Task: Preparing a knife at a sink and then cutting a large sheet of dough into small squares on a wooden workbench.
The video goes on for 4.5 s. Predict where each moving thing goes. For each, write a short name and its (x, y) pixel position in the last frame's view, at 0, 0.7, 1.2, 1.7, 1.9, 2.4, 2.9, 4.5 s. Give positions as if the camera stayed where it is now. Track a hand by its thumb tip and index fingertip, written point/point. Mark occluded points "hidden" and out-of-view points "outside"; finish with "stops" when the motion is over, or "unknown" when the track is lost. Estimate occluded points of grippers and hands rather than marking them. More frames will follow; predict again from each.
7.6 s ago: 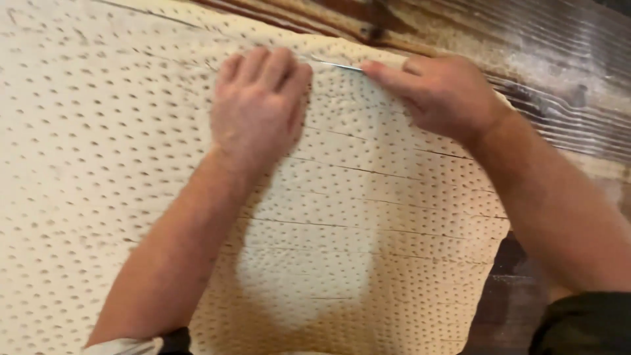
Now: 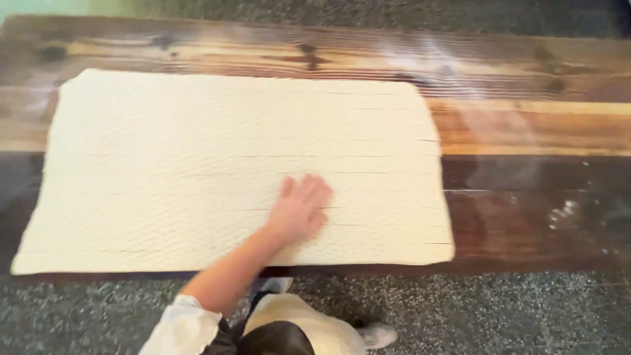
black-handled knife: hidden hidden (54, 146) (106, 174) (131, 257) (172, 314) (102, 195) (72, 94)
left hand: (325, 220)/(328, 192) (50, 214)/(45, 192) (63, 108)/(68, 92) (63, 99)/(68, 104) (23, 151)/(19, 129) (20, 138)/(29, 125) (61, 85)/(67, 73) (70, 85)/(71, 71)

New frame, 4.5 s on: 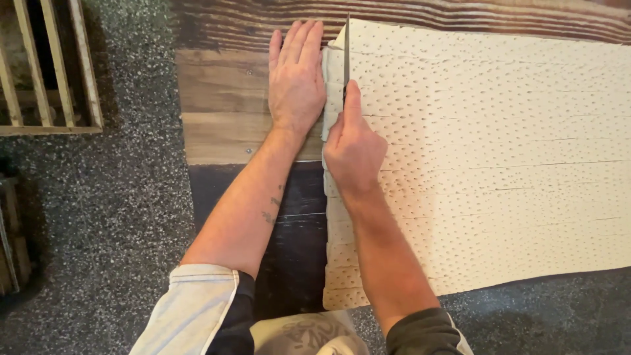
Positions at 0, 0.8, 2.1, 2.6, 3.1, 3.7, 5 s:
black-handled knife: (346, 79) (342, 119) (343, 317) (409, 326) (447, 289) (452, 288) (437, 272)
long curved dough strip: (332, 64) hidden hidden hidden (302, 50) (207, 58) (207, 58)
short dough strip: hidden hidden hidden (323, 151) (323, 151) (306, 152) (252, 117)
bent dough scrap: hidden hidden hidden (299, 214) (263, 209) stops
small rectangular dough scrap: hidden hidden hidden (321, 200) (293, 198) stops
right hand: (345, 115)/(353, 84) (340, 160)/(349, 125) outside/(349, 328) outside/(414, 330) (441, 320)/(455, 296) (447, 317)/(461, 292) (430, 305)/(435, 272)

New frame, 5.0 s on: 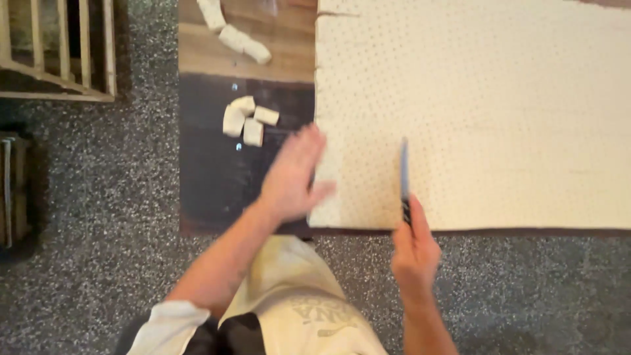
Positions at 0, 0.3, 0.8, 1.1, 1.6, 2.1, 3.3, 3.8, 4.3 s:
black-handled knife: (405, 195) (353, 30) (348, 3) (346, 5) outside (346, 38) (338, 244) (394, 242) (424, 226)
left hand: (331, 187)/(321, 137) (334, 181)/(335, 122) outside outside outside unknown
right hand: (396, 227)/(405, 198) (353, 68)/(363, 34) (345, 34)/(354, 5) (344, 36)/(353, 7) (344, 34)/(352, 1) (343, 71)/(351, 40) (343, 286)/(344, 252) (394, 272)/(404, 245) (425, 255)/(434, 233)

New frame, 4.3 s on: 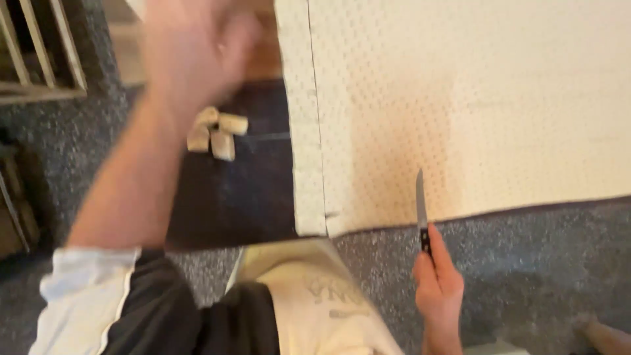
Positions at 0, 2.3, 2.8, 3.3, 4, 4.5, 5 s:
black-handled knife: (423, 226) outside (347, 91) (353, 169) (383, 47) outside (370, 47)
right hand: (424, 258)/(434, 232) (342, 3)/outside (351, 127)/(356, 84) (351, 206)/(359, 171) (378, 94)/(390, 52) (367, 12)/outside (372, 85)/(379, 40)

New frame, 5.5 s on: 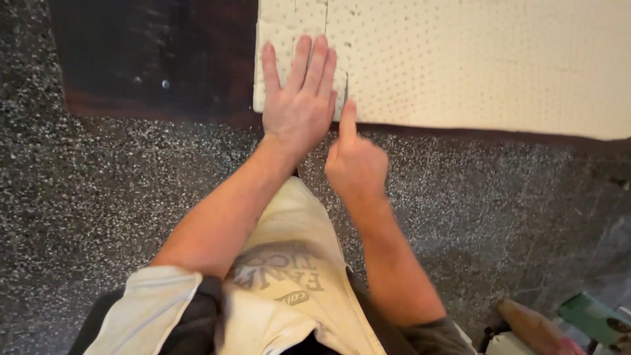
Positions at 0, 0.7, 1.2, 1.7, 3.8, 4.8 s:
black-handled knife: (345, 99) outside outside outside outside outside
left hand: (336, 84)/(333, 49) (351, 130)/(362, 72) outside outside unknown
right hand: (340, 140)/(353, 103) outside outside outside outside outside

